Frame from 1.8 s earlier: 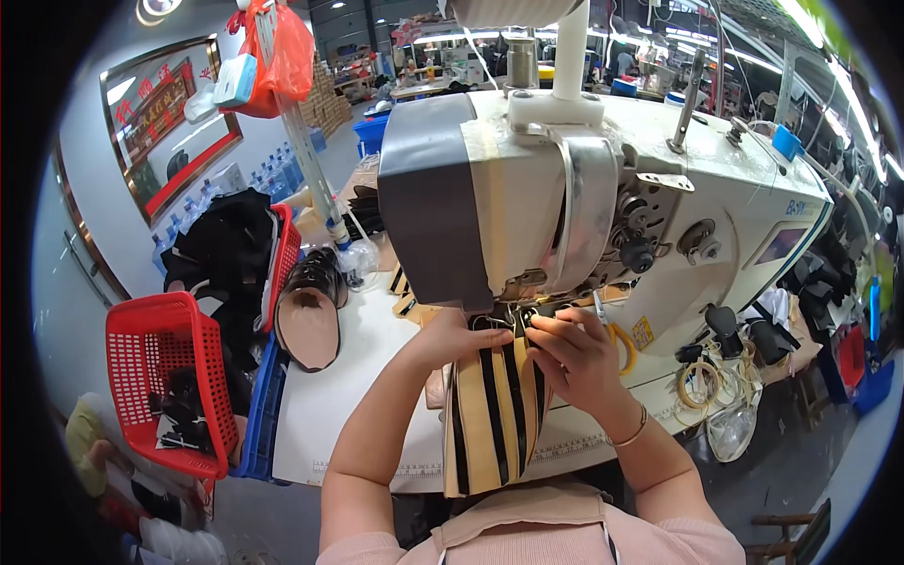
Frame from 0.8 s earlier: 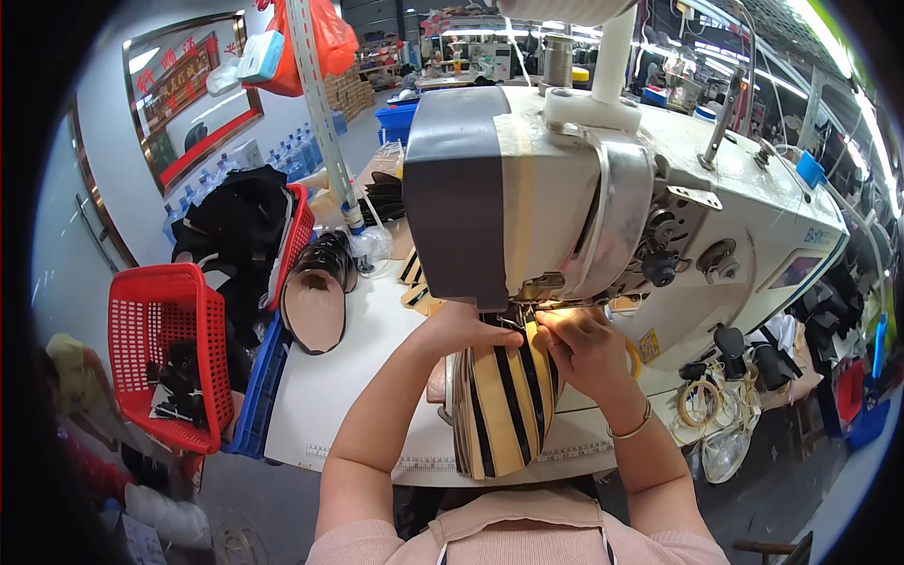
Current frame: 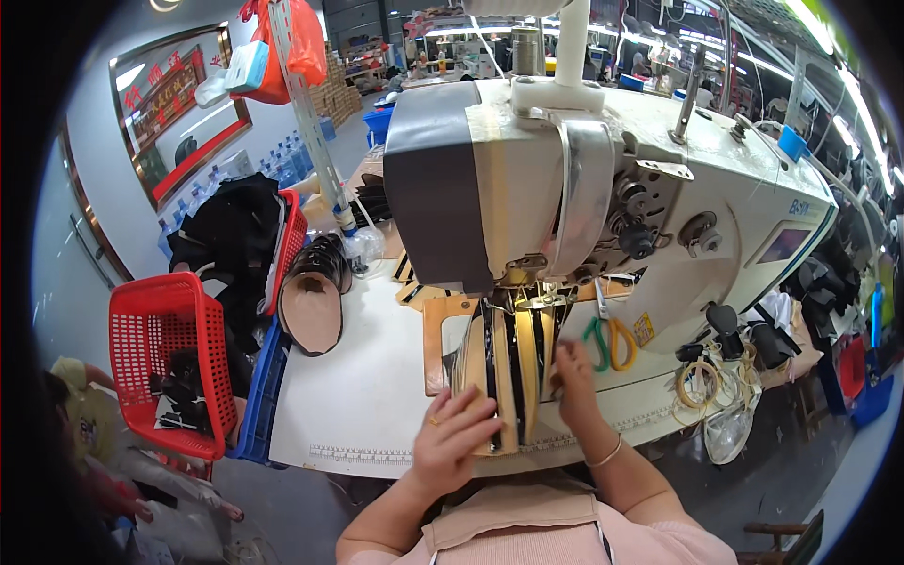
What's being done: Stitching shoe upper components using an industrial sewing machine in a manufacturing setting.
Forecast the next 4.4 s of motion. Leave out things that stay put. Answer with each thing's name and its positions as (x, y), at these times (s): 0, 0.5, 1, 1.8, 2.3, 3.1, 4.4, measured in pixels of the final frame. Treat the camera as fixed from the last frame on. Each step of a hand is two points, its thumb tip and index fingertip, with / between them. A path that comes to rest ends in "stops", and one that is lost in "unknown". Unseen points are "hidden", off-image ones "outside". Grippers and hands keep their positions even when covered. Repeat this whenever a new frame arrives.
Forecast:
tan and black striped shoe upper: (506, 370) (523, 368) (524, 353) (519, 329) (521, 301) (444, 401) (526, 394)
small thread snips: hidden hidden (585, 403) (570, 362) (560, 332) hidden hidden
left hand: (480, 434)/(499, 418) (498, 449)/(519, 438) (485, 422)/(506, 412) (472, 357)/(495, 352) (460, 325)/(483, 313) (467, 430)/(465, 388) (500, 343)/(501, 331)
right hand: (558, 356)/(552, 348) (589, 386)/(573, 362) (582, 363)/(569, 343) (573, 308)/(566, 303) (568, 282)/(560, 286) (471, 376)/(464, 372) (572, 334)/(564, 324)

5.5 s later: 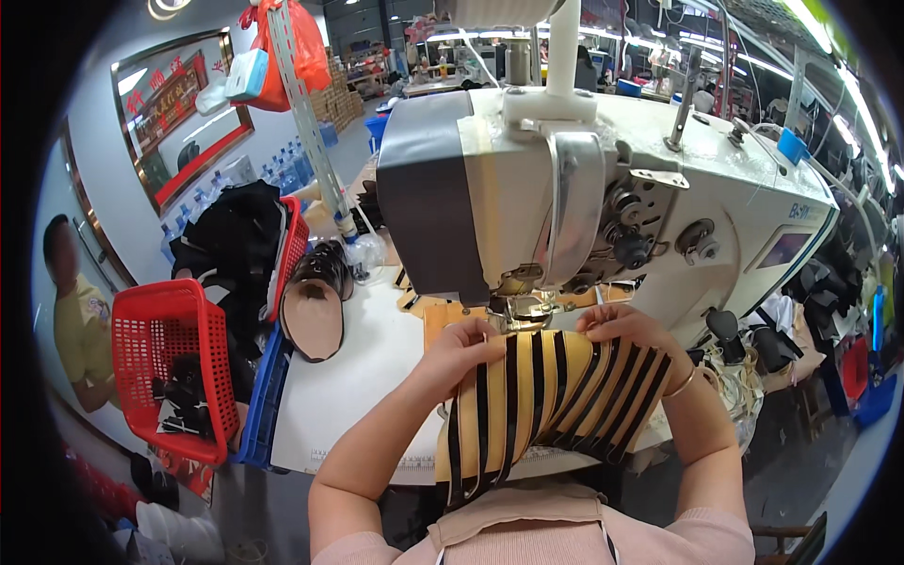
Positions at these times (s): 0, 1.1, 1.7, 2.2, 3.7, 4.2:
tan and black striped shoe upper: (537, 395) (540, 370) (542, 381) (543, 383) (548, 330) (549, 329)
small thread snips: hidden hidden (566, 480) hidden (581, 387) (584, 380)
left hand: (504, 347)/(498, 343) (497, 369)/(476, 334) (520, 440)/(520, 417) (519, 473)/(536, 458) (494, 363)/(516, 350) (505, 363)/(517, 355)
right hand: (592, 339)/(584, 334) (627, 294)/(630, 293) (593, 427)/(573, 441) (600, 443)/(594, 422) (589, 336)/(578, 342) (591, 330)/(584, 334)

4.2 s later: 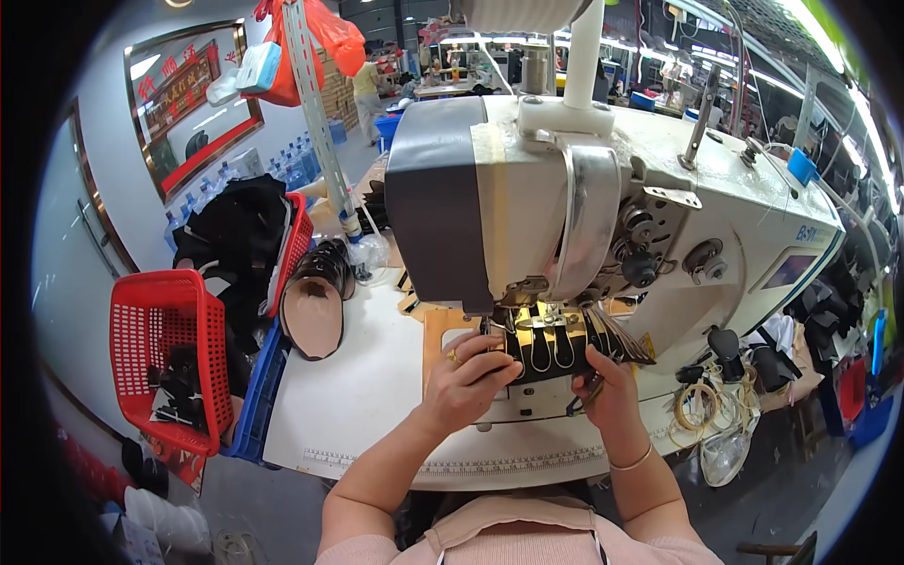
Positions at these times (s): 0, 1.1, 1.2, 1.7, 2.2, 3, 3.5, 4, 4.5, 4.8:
tan and black striped shoe upper: (551, 343) (541, 321) (539, 321) (535, 319) (462, 326) (466, 348) (488, 361) (477, 382) (469, 386) (473, 403)
small thread snips: (583, 397) (575, 364) (573, 359) (576, 352) (567, 404) (533, 410) (568, 387) (579, 373) hidden hidden
left hand: (505, 375)/(517, 368) (486, 334)/(498, 333) (486, 333)/(496, 333) (490, 342)/(502, 334) (498, 365)/(501, 346) (465, 352)/(489, 330) (481, 389)/(501, 348) (502, 337)/(499, 307) (506, 334)/(500, 316) (510, 335)/(505, 324)
right hand: (594, 346)/(586, 350) (585, 315)/(572, 318) (584, 310)/(571, 315) (583, 303)/(572, 307) (574, 348)/(557, 358) (523, 364)/(511, 379) (557, 337)/(553, 359) (560, 328)/(556, 347) (570, 322)/(571, 316) (542, 358)/(544, 341)

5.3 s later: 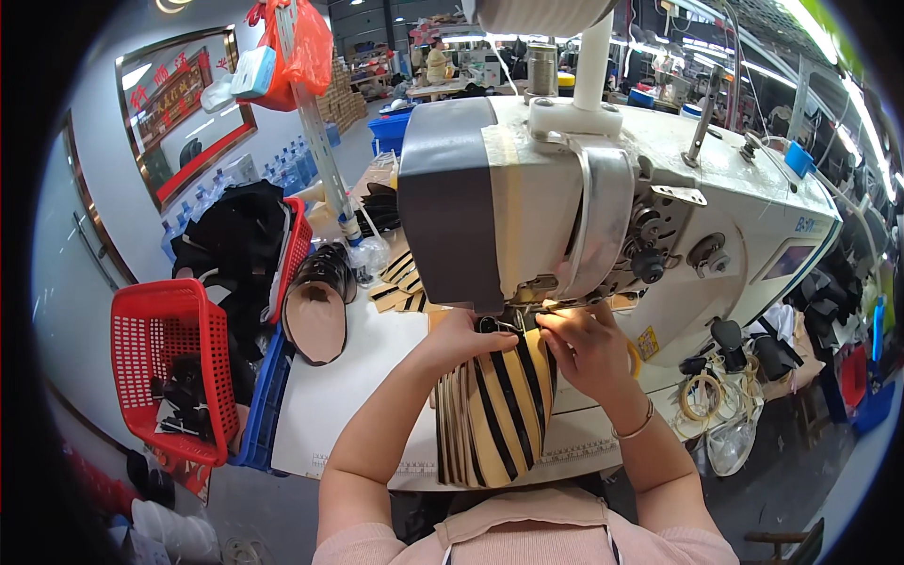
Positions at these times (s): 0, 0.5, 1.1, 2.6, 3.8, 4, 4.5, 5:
tan and black striped shoe upper: (494, 404) (489, 397) (502, 380) (522, 352) (470, 347) (463, 356) (482, 453) (536, 409)
small thread snips: hidden hidden hidden (587, 395) (545, 401) hidden hidden hidden
left hand: (513, 339)/(512, 324) (510, 336)/(509, 313) (507, 442)/(525, 428) (504, 390)/(524, 378) (488, 261)/(487, 244) (501, 254)/(503, 240) (479, 395)/(493, 403) (514, 354)/(507, 331)
right hand: (550, 334)/(548, 322) (548, 326)/(548, 319) (579, 343)/(585, 328) (579, 355)/(578, 352) (547, 359)/(548, 368) (490, 394)/(497, 381) (531, 406)/(526, 392) (584, 335)/(577, 329)

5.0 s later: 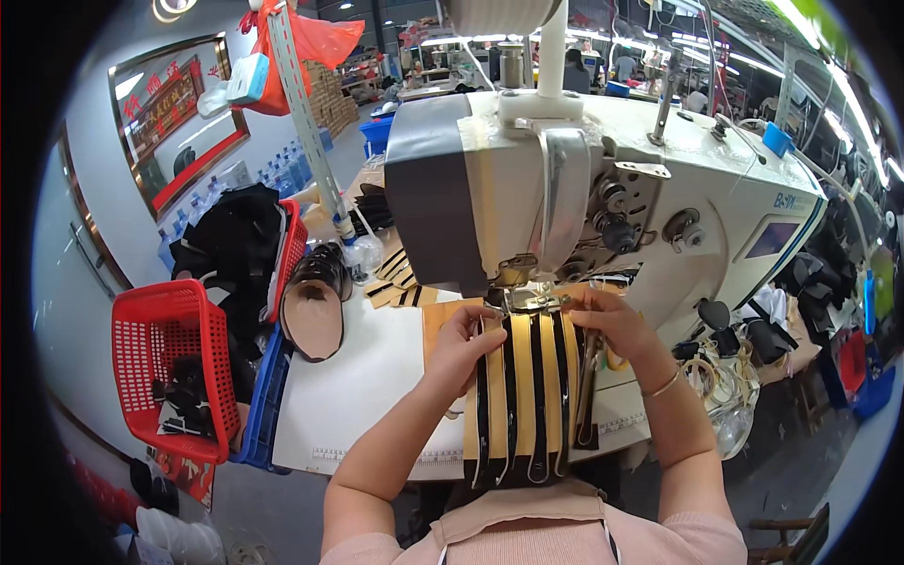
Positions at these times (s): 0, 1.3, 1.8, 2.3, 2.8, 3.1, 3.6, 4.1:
tan and black striped shoe upper: (528, 390) (535, 380) (541, 366) (538, 359) (532, 343) (541, 341) (544, 339) (547, 337)
left hand: (505, 336)/(498, 315) (510, 319)/(495, 298) (530, 421)/(528, 409) (521, 394)/(521, 381) (508, 355)/(511, 344) stops
right hand: (572, 316)/(565, 311) (571, 297)/(565, 293) (572, 438)/(571, 407) (595, 407)/(580, 379) (590, 377)/(575, 350) (517, 409)/(517, 389) (520, 387)/(519, 387) (537, 373)/(531, 381)

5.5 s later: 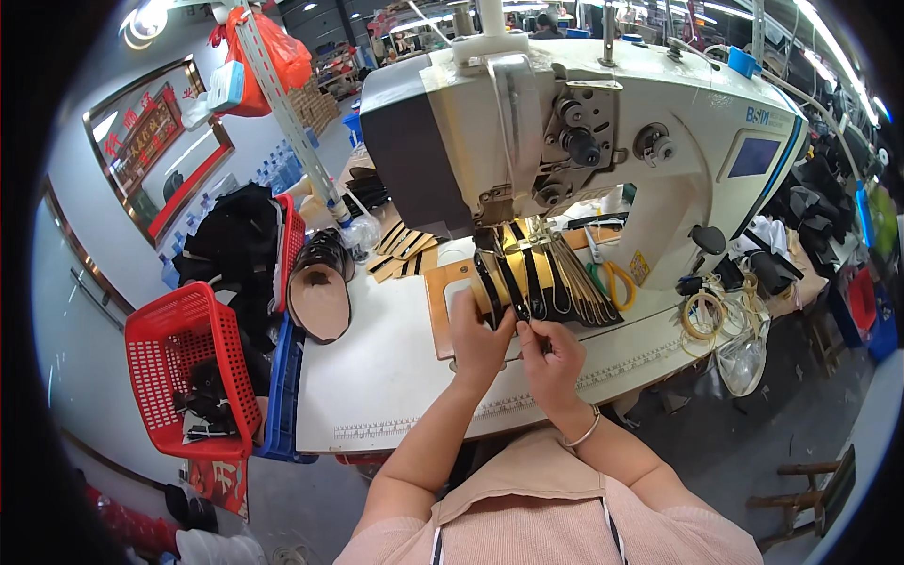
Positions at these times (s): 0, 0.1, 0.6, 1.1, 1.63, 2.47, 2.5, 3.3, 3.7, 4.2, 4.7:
tan and black striped shoe upper: (537, 285) (540, 285) (555, 283) (550, 282) (552, 277) (537, 280) (537, 280) (540, 279) (538, 281) stops
left hand: (504, 306)/(495, 299) (502, 312)/(496, 302) (504, 313)/(508, 299) (505, 314)/(510, 307) (502, 304)/(504, 304) (499, 290)/(500, 306) (499, 289)/(500, 306) (495, 283)/(499, 295) (495, 297)/(499, 291) (515, 302)/(513, 293) (517, 307)/(516, 303)
right hand: (521, 328)/(531, 328) (519, 330)/(529, 331) (527, 305)/(527, 308) (530, 307)/(528, 313) (528, 314)/(532, 299) (520, 314)/(521, 307) (519, 315)/(521, 307) (525, 320)/(524, 315) (528, 327)/(532, 327) (550, 354)/(545, 344) (607, 300)/(588, 276)

